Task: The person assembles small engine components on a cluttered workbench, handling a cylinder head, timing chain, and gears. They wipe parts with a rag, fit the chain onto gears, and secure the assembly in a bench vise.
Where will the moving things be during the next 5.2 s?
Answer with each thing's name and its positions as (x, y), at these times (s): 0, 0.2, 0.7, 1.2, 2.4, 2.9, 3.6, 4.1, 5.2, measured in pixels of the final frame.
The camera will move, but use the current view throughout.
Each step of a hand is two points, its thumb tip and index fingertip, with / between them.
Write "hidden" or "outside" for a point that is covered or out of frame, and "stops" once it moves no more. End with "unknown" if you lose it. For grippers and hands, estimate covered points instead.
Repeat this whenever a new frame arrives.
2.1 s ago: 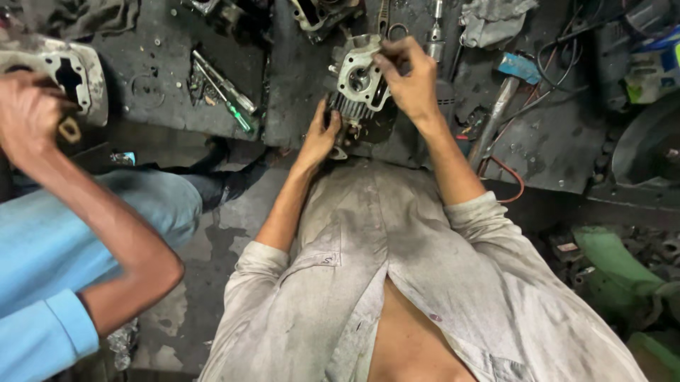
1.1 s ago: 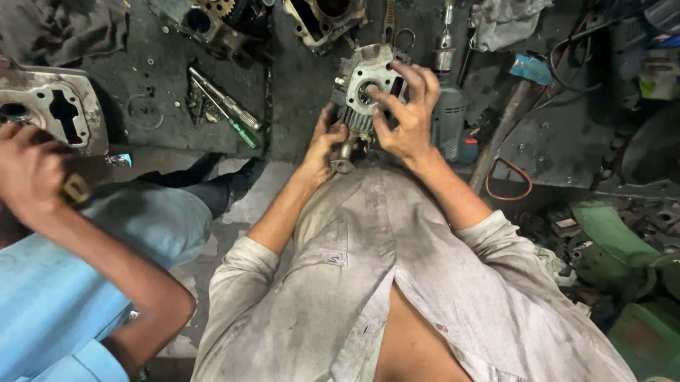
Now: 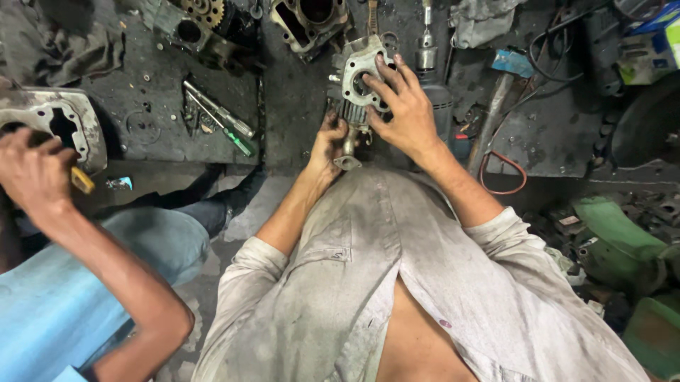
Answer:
small finned cylinder head with intake pipe: (363, 91) (365, 91) (380, 57) (389, 41) (379, 71) (382, 68) (384, 73) (380, 78) (374, 75)
left hand: (346, 126)/(344, 106) (352, 128)/(348, 105) (365, 101)/(359, 83) (371, 84)/(364, 72) (365, 101)/(361, 89) (364, 104)/(358, 90) (364, 104)/(360, 94) (361, 108)/(356, 98) (359, 106)/(352, 95)
right hand: (369, 107)/(367, 78) (374, 110)/(369, 82) (383, 81)/(386, 48) (394, 52)/(392, 34) (372, 71)/(389, 48) (381, 87)/(381, 67) (385, 89)/(387, 66) (381, 98)/(388, 70) (369, 75)/(382, 70)

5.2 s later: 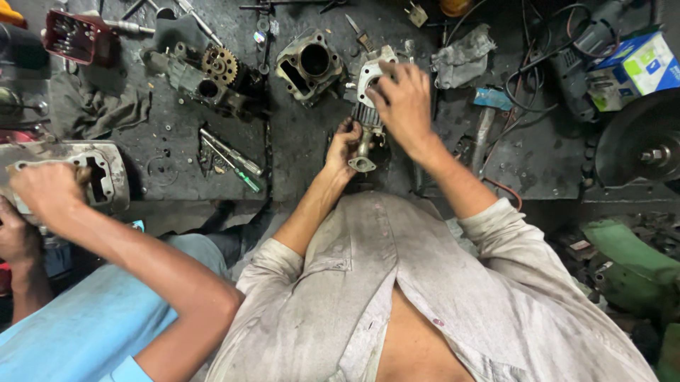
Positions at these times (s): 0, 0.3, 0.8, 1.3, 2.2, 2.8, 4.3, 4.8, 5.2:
right hand: (369, 93)/(380, 87) (378, 99)/(378, 87) (379, 95)/(381, 85) (378, 104)/(380, 90) (381, 98)/(379, 82) (383, 103)/(382, 85) (376, 97)/(377, 84) (372, 96)/(374, 79) unknown

